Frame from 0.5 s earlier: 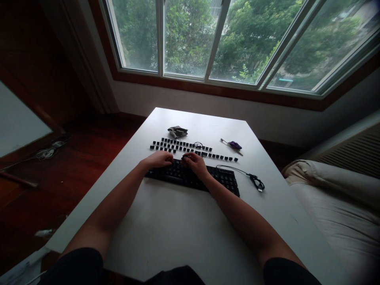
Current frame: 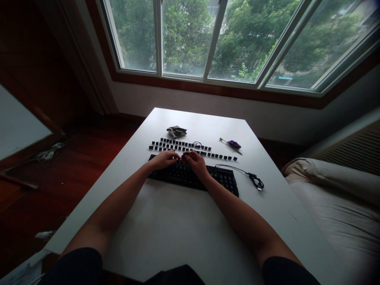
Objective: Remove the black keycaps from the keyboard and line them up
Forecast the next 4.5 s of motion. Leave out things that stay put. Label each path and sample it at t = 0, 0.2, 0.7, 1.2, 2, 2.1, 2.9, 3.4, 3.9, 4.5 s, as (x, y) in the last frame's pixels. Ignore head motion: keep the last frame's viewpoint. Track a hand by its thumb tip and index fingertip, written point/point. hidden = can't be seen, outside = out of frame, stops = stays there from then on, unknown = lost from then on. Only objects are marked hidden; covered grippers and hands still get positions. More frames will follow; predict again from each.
black keycap: (180, 158) (181, 160) (180, 161) (179, 150) (179, 149) (179, 149) (178, 152) (178, 152) (178, 152) hidden
left hand: (176, 161)/(181, 161) (179, 160)/(181, 162) (180, 159)/(180, 163) (178, 152)/(179, 152) (178, 152)/(181, 150) (177, 151)/(180, 148) (174, 162)/(177, 161) (174, 162)/(176, 161) (174, 162)/(177, 161) (180, 162)/(184, 162)
right hand: (185, 156)/(184, 154) (186, 156)/(185, 154) (189, 158)/(187, 155) (189, 158)/(187, 156) (189, 157)/(188, 156) (189, 157)/(188, 156) (181, 158)/(180, 156) (179, 164)/(175, 162) (182, 161)/(181, 160) (188, 157)/(187, 155)

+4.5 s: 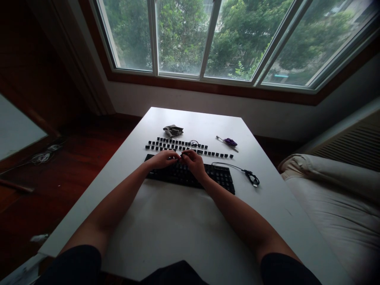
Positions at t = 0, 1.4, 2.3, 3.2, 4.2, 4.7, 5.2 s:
wire keycap puller: (182, 156) (187, 154) (185, 153) (193, 152) (193, 152) (190, 150) (182, 155)
black keycap: (180, 158) (182, 159) (181, 156) (181, 148) (179, 150) (178, 151) hidden
left hand: (176, 161)/(181, 161) (181, 156)/(180, 159) (179, 156)/(181, 159) (178, 150)/(180, 147) (178, 151)/(179, 150) (176, 150)/(177, 149) (176, 159)/(177, 158)
right hand: (183, 156)/(183, 154) (190, 151)/(188, 150) (188, 152)/(187, 151) (196, 147)/(195, 147) (196, 147)/(195, 147) (193, 147)/(190, 149) (182, 157)/(181, 157)

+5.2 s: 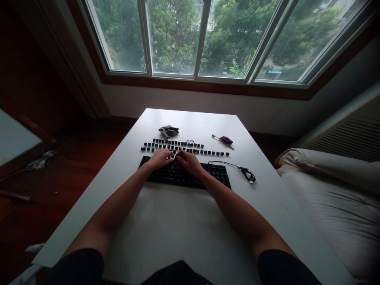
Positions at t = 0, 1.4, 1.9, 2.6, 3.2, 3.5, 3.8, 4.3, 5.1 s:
wire keycap puller: (177, 155) (183, 156) (184, 154) (186, 154) (189, 153) (187, 155) (188, 155) (188, 156) (193, 152)
black keycap: hidden (183, 159) (181, 156) (181, 159) (183, 158) (183, 159) (183, 159) (180, 160) (180, 149)
left hand: (172, 159)/(173, 159) (171, 159)/(175, 158) (178, 158)/(182, 158) (179, 155)/(182, 160) (181, 158)/(185, 159) (179, 161)/(185, 161) (181, 158)/(184, 161) (181, 155)/(182, 159) (180, 152)/(182, 150)
right hand: (177, 157)/(176, 157) (186, 156)/(182, 154) (186, 155)/(183, 152) (190, 152)/(186, 151) (192, 151)/(188, 150) (190, 153)/(186, 151) (190, 153)/(187, 152) (192, 156)/(187, 155) (199, 149)/(195, 147)

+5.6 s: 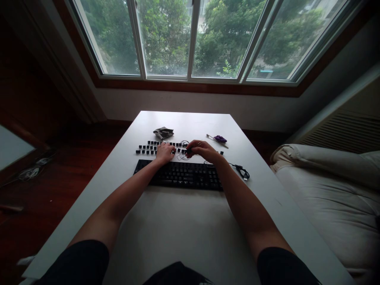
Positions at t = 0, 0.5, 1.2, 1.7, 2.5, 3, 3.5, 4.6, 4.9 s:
wire keycap puller: (186, 152) (184, 151) (179, 156) (176, 157) (183, 162) (185, 161) (187, 161) stops
black keycap: hidden hidden hidden hidden (177, 169) (180, 166) (179, 168) (178, 150) (178, 151)
left hand: (174, 154)/(175, 152) (171, 154)/(172, 152) (174, 162)/(177, 162) (174, 163)/(176, 162) (175, 173)/(176, 168) (178, 170)/(181, 167) (179, 169)/(180, 172) (178, 154)/(180, 152) (179, 154)/(179, 152)
right hand: (192, 150)/(187, 148) (187, 149)/(187, 147) (179, 155)/(180, 154) (177, 160)/(177, 160) (182, 166)/(183, 165) (187, 167)/(187, 165) stops

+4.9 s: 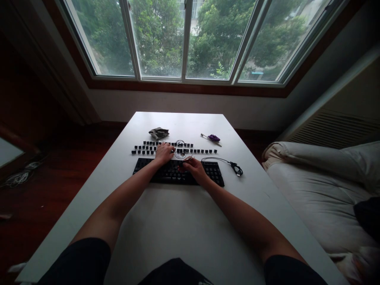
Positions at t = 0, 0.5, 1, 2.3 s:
left hand: (174, 153)/(174, 151) (174, 154)/(174, 152) (171, 155)/(172, 154) (172, 162)/(174, 160)
right hand: (183, 164)/(184, 162) (183, 164)/(184, 163) (184, 160)/(184, 158) (178, 160)/(177, 158)

